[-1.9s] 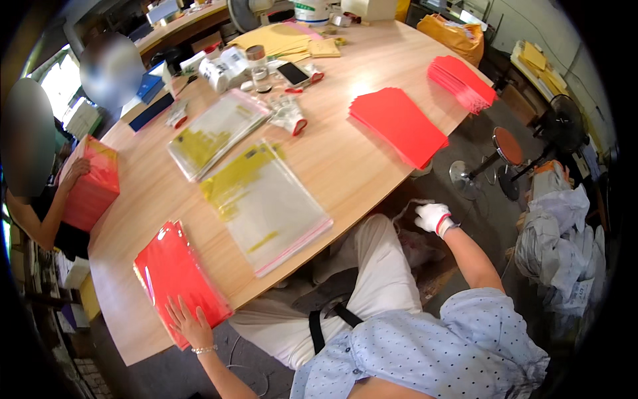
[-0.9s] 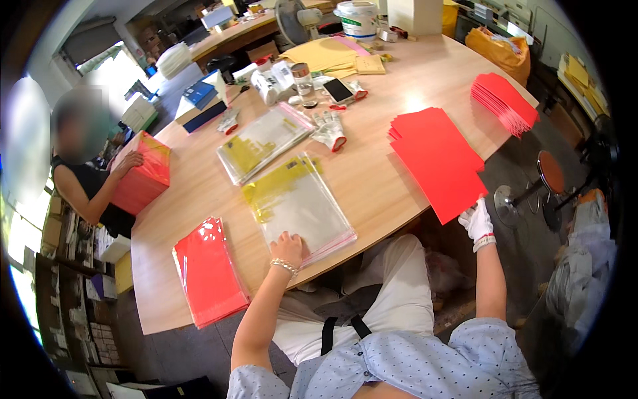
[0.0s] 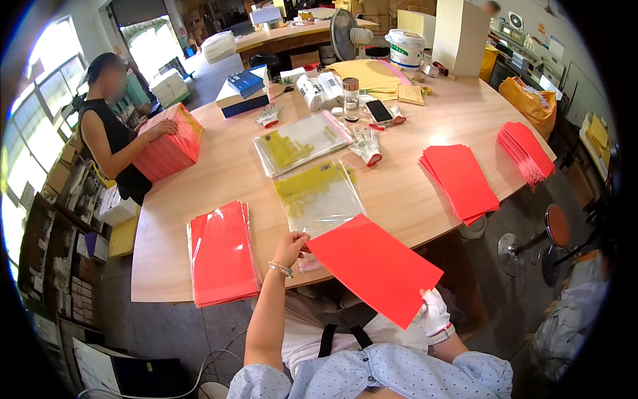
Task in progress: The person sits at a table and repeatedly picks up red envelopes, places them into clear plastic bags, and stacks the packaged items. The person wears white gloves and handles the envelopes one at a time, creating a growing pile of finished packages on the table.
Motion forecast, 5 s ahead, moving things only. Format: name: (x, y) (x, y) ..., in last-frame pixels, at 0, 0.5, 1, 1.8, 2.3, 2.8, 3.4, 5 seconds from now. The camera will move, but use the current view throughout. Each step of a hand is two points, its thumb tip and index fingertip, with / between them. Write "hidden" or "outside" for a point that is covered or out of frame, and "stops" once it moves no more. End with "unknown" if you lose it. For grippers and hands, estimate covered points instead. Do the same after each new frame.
red envelope sheet: (377, 267) (373, 272) (351, 229) (358, 234) (354, 234) (352, 237) (221, 250) (226, 252)
clear plastic bag with yellow print: (321, 204) (319, 209) (350, 226) (356, 232) (353, 234) (351, 237) (221, 250) (226, 252)
left hand: (305, 236)/(307, 238) (362, 277)/(361, 267) (367, 289)/(366, 280) (325, 293)/(338, 297) (328, 293)/(323, 291) (322, 282)/(319, 277) (200, 289)/(189, 275) (226, 276)/(215, 262)
right hand: (425, 290)/(421, 285) (425, 297)/(420, 298) (389, 269)/(382, 271) (466, 281)/(465, 281) (404, 267)/(404, 266) (398, 266)/(398, 258) (254, 276)/(253, 270) (467, 284)/(473, 280)

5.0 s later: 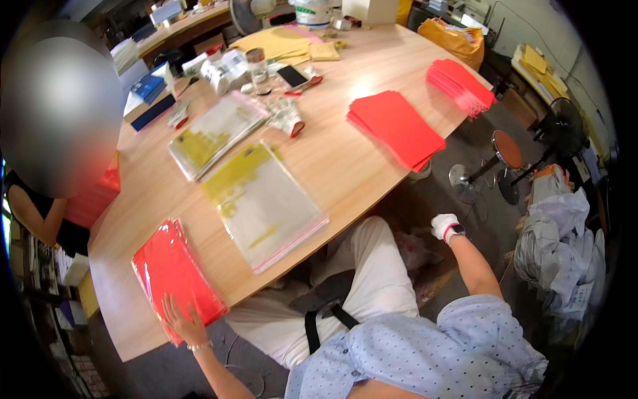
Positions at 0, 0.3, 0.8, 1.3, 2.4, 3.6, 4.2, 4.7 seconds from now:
red envelope sheet: (399, 127) (406, 123) (421, 145) (401, 162) (335, 251) (300, 215) (300, 214) (287, 228)
clear plastic bag with yellow print: (264, 204) (264, 204) (278, 198) (268, 198) (251, 197) (298, 213) (301, 213) (288, 228)
left hand: (187, 304)/(171, 294) (251, 279)/(249, 270) (263, 248)/(258, 240) (259, 235)/(258, 235) (319, 247)/(311, 234) (295, 284)/(313, 284) (291, 276)/(287, 281) (272, 284)/(270, 283)
right hand: (433, 231)/(438, 225) (407, 171)/(405, 159) (412, 196)/(415, 190) (431, 186)/(424, 178) (397, 264)/(392, 263) (437, 236)/(438, 232) (359, 231)/(360, 228) (344, 244)/(344, 228)

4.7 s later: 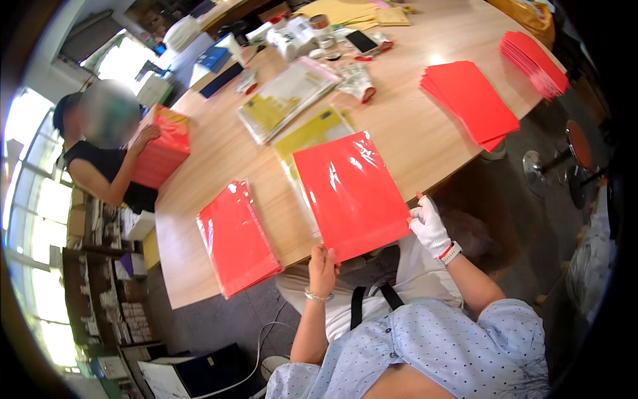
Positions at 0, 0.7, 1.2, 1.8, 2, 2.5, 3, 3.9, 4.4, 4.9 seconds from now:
red envelope sheet: (351, 195) (240, 237) (235, 239) stops
clear plastic bag with yellow print: (351, 195) (240, 237) (235, 239) stops
red envelope sheet: (473, 102) (473, 102) (475, 98) (473, 130) (446, 163) (398, 219) (394, 226) (356, 184) stops
clear plastic bag with yellow print: (304, 152) (304, 152) (304, 152) (333, 168) (325, 173) (317, 164) (317, 159) (353, 184) (356, 185) (360, 184)
left hand: (330, 249)/(328, 248) (221, 287)/(214, 282) (280, 236)/(280, 227) (318, 194)/(320, 197) (318, 194)/(320, 194) (316, 203)/(319, 205) (383, 224)/(379, 210) (352, 254)/(362, 248) (341, 262)/(339, 258) (342, 244)/(336, 253)
right hand: (407, 218)/(409, 201) (316, 237)/(310, 231) (480, 132)/(481, 129) (503, 156)/(503, 160) (498, 185)/(491, 171) (459, 235)/(451, 227) (453, 249)/(447, 243) (360, 259)/(363, 257) (474, 229)/(473, 222) (417, 204)/(419, 205)

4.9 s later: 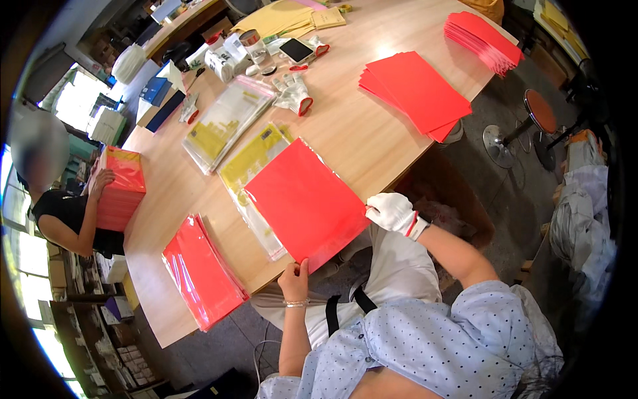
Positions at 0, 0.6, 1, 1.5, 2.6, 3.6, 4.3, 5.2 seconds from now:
red envelope sheet: (305, 202) (309, 214) (247, 237) (203, 274) stops
clear plastic bag with yellow print: (305, 202) (309, 215) (247, 238) (203, 274) stops
red envelope sheet: (419, 93) (419, 93) (419, 93) (419, 93) (426, 121) (356, 231) (351, 240) (305, 201)
clear plastic bag with yellow print: (249, 185) (249, 185) (249, 185) (249, 185) (280, 184) (268, 183) (290, 194) (303, 199)
left hand: (303, 261)/(300, 271) (295, 273)/(289, 269) (243, 297)/(240, 291) (201, 318)/(194, 311) (277, 213)/(274, 211) (280, 230)/(279, 221) (369, 243)/(364, 234) (309, 271)/(320, 262)
right hand: (371, 210)/(374, 209) (362, 242)/(361, 212) (315, 260)/(305, 244) (238, 284)/(238, 280) (463, 143)/(456, 147) (423, 239)/(416, 233) (409, 259)/(401, 257) (322, 278)/(324, 275)

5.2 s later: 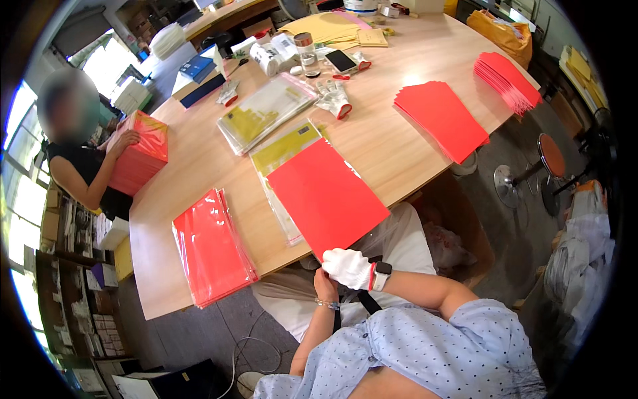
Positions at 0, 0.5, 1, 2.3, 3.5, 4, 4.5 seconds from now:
red envelope sheet: (327, 198) (328, 202) (324, 199) (214, 247) stops
clear plastic bag with yellow print: (326, 196) (327, 200) (324, 199) (214, 247) stops
red envelope sheet: (444, 119) (444, 119) (444, 119) (446, 114) (395, 217) (373, 230) (371, 235)
clear plastic bag with yellow print: (279, 173) (279, 173) (279, 173) (279, 173) (298, 175) stops
left hand: (319, 265)/(330, 259) (318, 273)/(315, 269) (313, 258)/(311, 262) (189, 290)/(175, 287) (294, 203)/(293, 199) (291, 214)/(295, 212) (363, 238)/(362, 227)
right hand: (335, 270)/(337, 268) (447, 245)/(447, 239) (384, 217)/(390, 216) (441, 166)/(443, 152) (460, 215)/(450, 200) (429, 248)/(424, 241) (425, 255)/(417, 250)

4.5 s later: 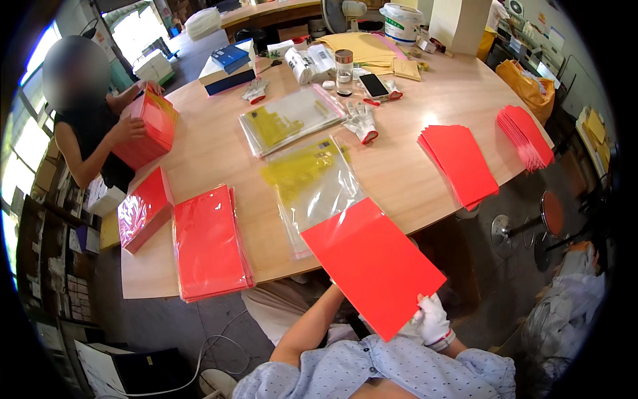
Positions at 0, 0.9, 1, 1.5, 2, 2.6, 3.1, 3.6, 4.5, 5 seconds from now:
red envelope sheet: (374, 264) (344, 213) (343, 215) (343, 216) (344, 220) (208, 238) stops
clear plastic bag with yellow print: (313, 188) (345, 212) (344, 214) (348, 213) (349, 219) (209, 239) stops
red envelope sheet: (462, 164) (462, 164) (462, 164) (462, 164) (462, 164) (462, 164) (462, 164) (462, 164) (463, 194) (409, 242)
clear plastic bag with yellow print: hidden (319, 193) (319, 193) (319, 193) (319, 193) (319, 193) (319, 193) (319, 193) (339, 194) (317, 190)
thin adhesive backing strip: hidden hidden hidden (423, 240) (424, 233) (334, 250) (248, 259) (459, 269) hidden hidden
left hand: (360, 264)/(360, 253) (322, 279)/(332, 275) (320, 279)/(331, 275) (321, 283)/(316, 274) (315, 269)/(312, 275) (179, 285)/(179, 281) (216, 267)/(205, 253) (208, 267)/(195, 253) (312, 227)/(312, 221) (310, 220)/(305, 222)
right hand: (421, 291)/(414, 286) (335, 286)/(337, 284) (381, 269)/(378, 269) (418, 261)/(418, 252) (396, 244)/(396, 243) (256, 266)/(254, 262) (258, 254)/(259, 255) (462, 257)/(466, 256) (475, 231)/(478, 231) (461, 255)/(456, 249)

